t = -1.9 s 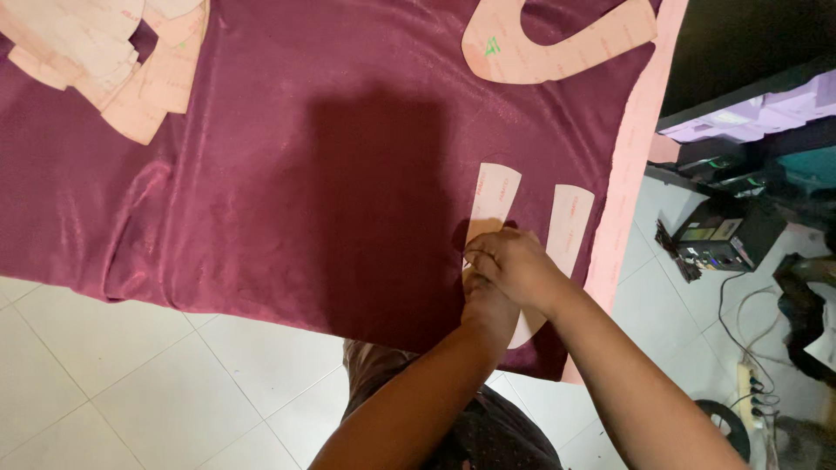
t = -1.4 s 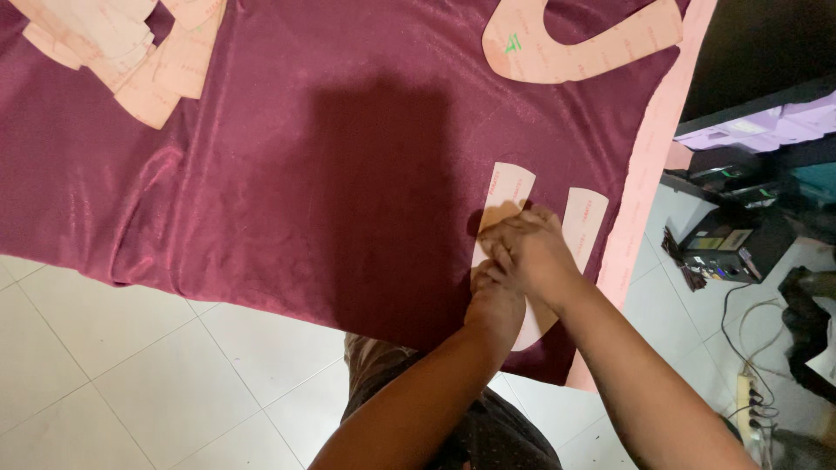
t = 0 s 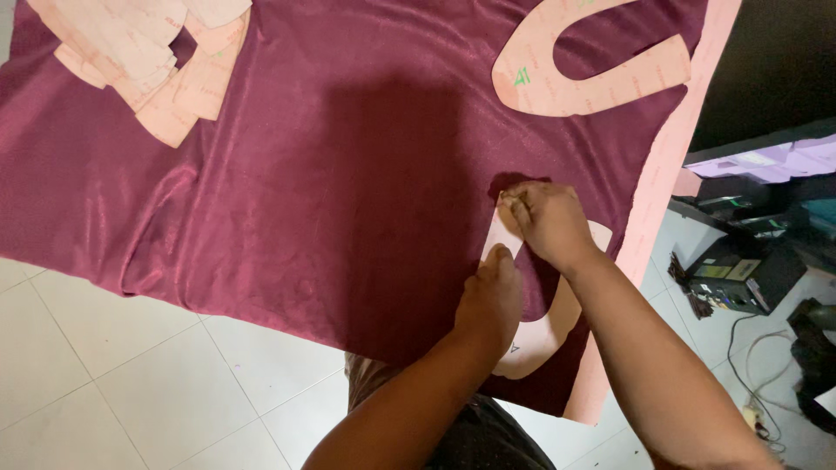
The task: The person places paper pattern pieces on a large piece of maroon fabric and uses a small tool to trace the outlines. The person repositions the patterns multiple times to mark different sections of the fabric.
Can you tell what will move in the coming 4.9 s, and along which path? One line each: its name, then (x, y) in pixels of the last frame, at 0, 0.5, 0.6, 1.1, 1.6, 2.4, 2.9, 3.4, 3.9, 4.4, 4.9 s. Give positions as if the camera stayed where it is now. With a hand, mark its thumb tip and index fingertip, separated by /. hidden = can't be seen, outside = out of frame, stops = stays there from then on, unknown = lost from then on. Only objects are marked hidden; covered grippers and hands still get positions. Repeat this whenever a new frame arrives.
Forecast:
U-shaped paper pattern with black 41: (533, 342) (527, 340) (527, 341) (527, 340) (527, 340) (524, 341) (522, 342) (518, 340) (516, 342) (509, 339) (509, 344)
small thin tracing tool: (504, 197) (503, 196) (503, 191) (508, 187) (528, 195) (544, 204) (545, 207) (540, 217) (547, 205) (518, 268) (513, 290)
left hand: (511, 280)/(498, 251) (500, 284)/(508, 247) (501, 280)/(509, 236) (492, 285)/(511, 232) (492, 278)/(514, 230) (491, 280)/(509, 232) (489, 278)/(508, 232) (486, 275)/(505, 232) (484, 275)/(505, 236) stops
right hand: (509, 199)/(506, 196) (508, 196)/(514, 190) (509, 187)/(510, 182) (514, 182)/(515, 177) (535, 198)/(530, 189) (556, 208)/(555, 204) (559, 208)/(557, 205) (552, 213)/(547, 213) (560, 202)/(554, 204) (528, 273)/(523, 267) (526, 294)/(521, 284)

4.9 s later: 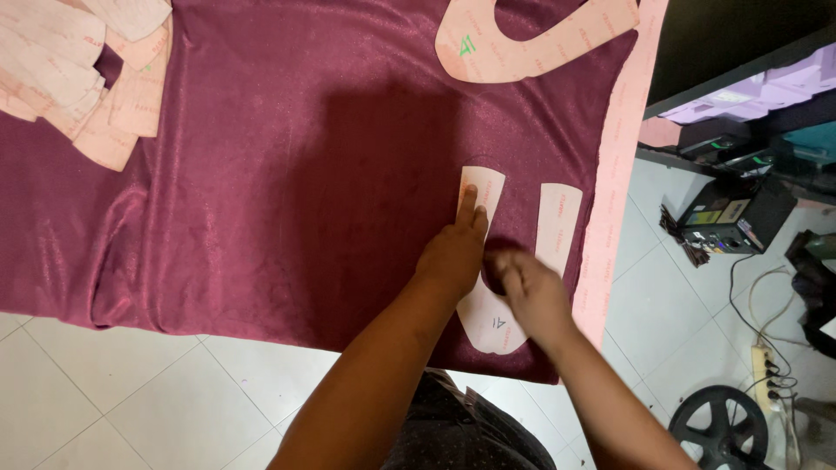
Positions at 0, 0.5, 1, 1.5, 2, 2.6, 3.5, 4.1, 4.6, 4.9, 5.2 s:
U-shaped paper pattern with black 41: (496, 317) (493, 316) (494, 314) (500, 315) (501, 315) (491, 318) (505, 316) (507, 317) (514, 317) stops
small thin tracing tool: (493, 263) (492, 284) (497, 289) (518, 294) (539, 271) (493, 290) (540, 274) (547, 229) (544, 223) (554, 202) (551, 197)
left hand: (456, 254)/(476, 209) (454, 255)/(477, 208) (461, 256)/(478, 207) (462, 253)/(477, 207) (464, 255)/(478, 206) (458, 255)/(476, 207) (478, 259)/(486, 212) (483, 269)/(510, 238) (482, 285)/(536, 237) (484, 284)/(535, 235) (470, 295)/(537, 238)
right hand: (506, 264)/(501, 256) (506, 287)/(498, 284) (514, 294)/(511, 290) (530, 293)/(528, 293) (548, 280)/(547, 275) (505, 295)/(502, 290) (549, 279)/(550, 277) (559, 243)/(556, 236) (560, 221)/(558, 215) (563, 202)/(560, 201) (566, 196)/(562, 192)

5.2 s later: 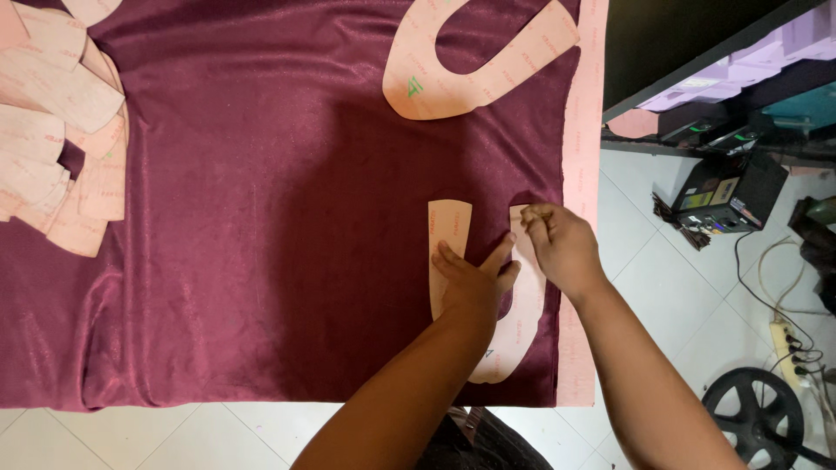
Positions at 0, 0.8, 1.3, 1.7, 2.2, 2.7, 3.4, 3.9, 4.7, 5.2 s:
small thin tracing tool: (520, 219) (524, 206) (529, 205) (543, 205) (558, 210) (555, 261) (551, 298) (560, 217) (546, 322) (544, 333)
left hand: (454, 327)/(513, 260) (462, 329)/(513, 258) (445, 333)/(503, 290) (453, 332)/(512, 270) (500, 330)/(515, 262) (494, 330)/(528, 260) (499, 331)/(527, 260) (492, 322)/(527, 259) (494, 326)/(528, 259) (502, 330)/(527, 261)
right hand: (533, 217)/(530, 212) (539, 209)/(533, 205) (548, 211)/(541, 209) (554, 210)/(548, 207) (570, 215)/(566, 211) (565, 270)/(561, 263) (562, 300)/(557, 296) (578, 214)/(568, 213) (559, 329)/(552, 320) (552, 346)/(546, 336)

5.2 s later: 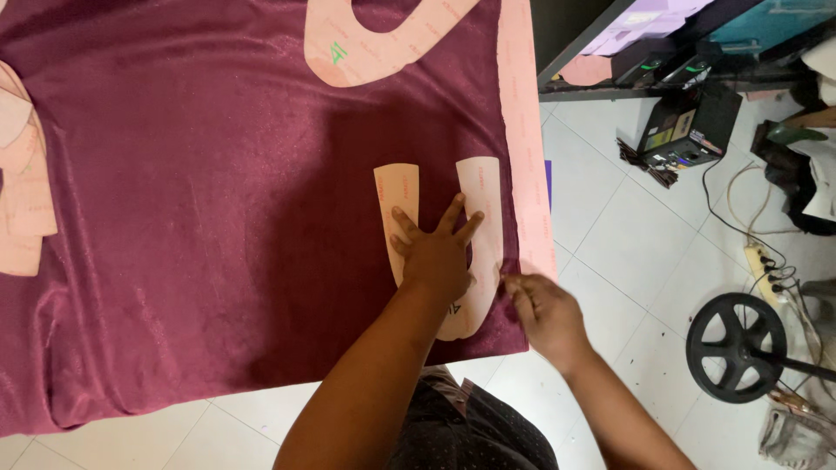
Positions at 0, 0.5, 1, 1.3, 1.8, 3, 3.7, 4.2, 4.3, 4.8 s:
small thin tracing tool: (507, 279) (493, 316) (493, 326) (483, 338) (480, 339) (452, 349) (424, 322) (422, 322) (435, 340) (458, 346)
left hand: (466, 283)/(481, 212) (470, 283)/(435, 235) (470, 283)/(451, 250) (474, 283)/(452, 246) (472, 284)/(456, 257) (473, 285)/(456, 262) (439, 303)/(451, 252) (440, 304)/(442, 256) stops
right hand: (515, 290)/(510, 283) (504, 319)/(496, 313) (495, 337)/(494, 329) (482, 348)/(483, 342) (483, 345)/(483, 339) (458, 356)/(457, 348) (433, 337)/(429, 328) (429, 333)/(422, 323) (441, 347)/(436, 340) (465, 354)/(462, 345)

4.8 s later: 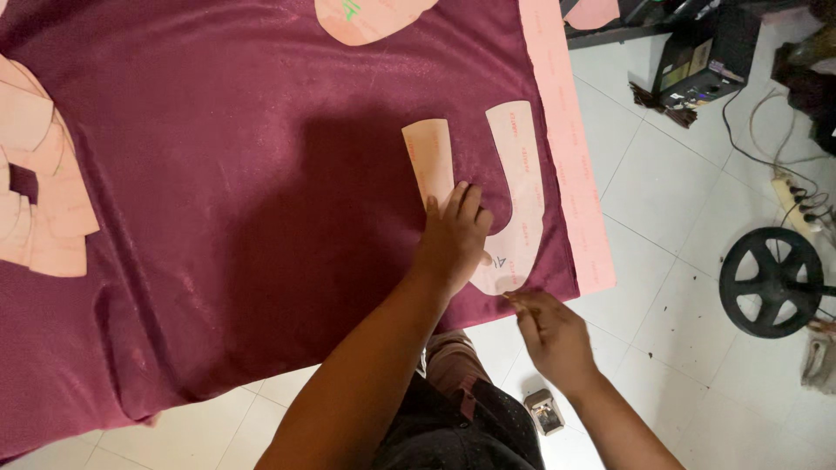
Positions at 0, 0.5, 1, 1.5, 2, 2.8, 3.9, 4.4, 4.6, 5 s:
U-shaped paper pattern with black 41: (504, 255) (486, 245) (480, 246) (477, 243) (459, 231) (487, 250) (258, 337) (232, 346) (233, 350) (281, 330)
small thin tracing tool: (511, 299) (471, 277) (467, 276) (468, 275) (454, 255) (540, 262) (583, 276) (587, 279) (585, 274) (458, 285)
large maroon fabric: (244, 163) (244, 163) (244, 163) (244, 163) (244, 163) (244, 163) (226, 139) (210, 142) (210, 134) (206, 136)
left hand: (489, 258)/(482, 218) (517, 295)/(509, 286) (513, 293)/(513, 274) (519, 293)/(520, 271) (515, 303)/(511, 291) (462, 248)/(463, 255) (228, 340)/(243, 337) (197, 350)/(215, 344) (197, 356)/(215, 348) (240, 331)/(255, 332)
right hand: (519, 305)/(514, 297) (478, 280)/(473, 276) (477, 282)/(464, 269) (477, 279)/(462, 267) (457, 255)/(453, 251) (535, 274)/(522, 249) (559, 272)/(585, 244) (563, 265)/(574, 268) (562, 270)/(586, 264) (448, 270)/(443, 262)

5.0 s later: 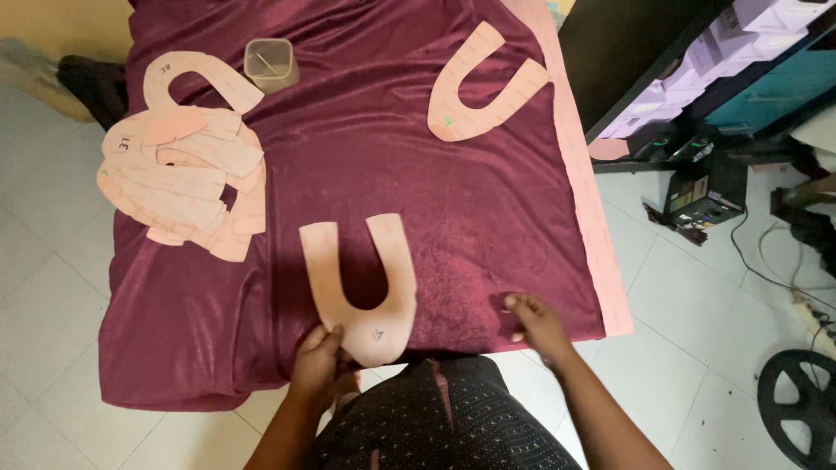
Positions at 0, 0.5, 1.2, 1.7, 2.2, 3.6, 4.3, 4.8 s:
U-shaped paper pattern with black 41: (371, 326) (466, 334) (453, 341) (424, 347) (474, 221) (361, 177) (369, 176) (368, 175)
small thin tracing tool: (511, 308) (521, 318) (510, 318) (480, 334) (504, 268) (431, 235) (432, 242) (445, 256)
large maroon fabric: (359, 183) (354, 183) (342, 180) (313, 175) (310, 171) (313, 154) stops
left hand: (343, 320)/(352, 324) (330, 337)/(320, 317) (243, 329)/(229, 306) (203, 313)/(187, 284) (316, 312)/(322, 285) (327, 249)/(324, 235) (339, 284)/(328, 246) (330, 280)/(316, 243)
right hand: (505, 292)/(498, 292) (495, 309)/(499, 316) (489, 309)/(493, 320) (463, 324)/(461, 332) (489, 272)/(494, 261) (406, 239)/(405, 235) (414, 246)/(421, 240) (426, 257)/(429, 247)

